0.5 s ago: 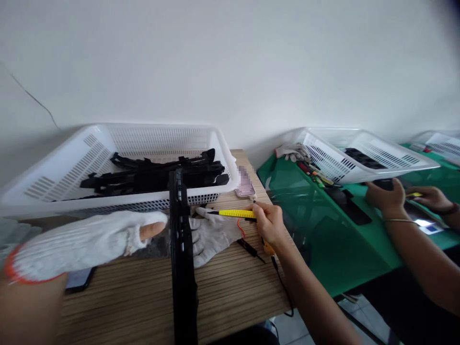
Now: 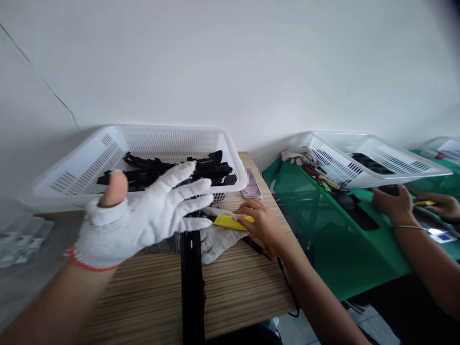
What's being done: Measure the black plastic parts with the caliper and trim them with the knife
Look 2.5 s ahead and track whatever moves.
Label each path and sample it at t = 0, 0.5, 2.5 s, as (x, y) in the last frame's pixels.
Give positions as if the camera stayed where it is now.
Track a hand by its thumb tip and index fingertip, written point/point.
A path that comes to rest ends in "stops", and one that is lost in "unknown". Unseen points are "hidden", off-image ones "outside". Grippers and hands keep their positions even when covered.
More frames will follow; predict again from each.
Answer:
left hand: (119, 158)/(195, 166) (129, 176)/(201, 173) (199, 223)/(207, 170)
right hand: (233, 217)/(232, 218) (218, 209)/(215, 207) (228, 213)/(235, 218)

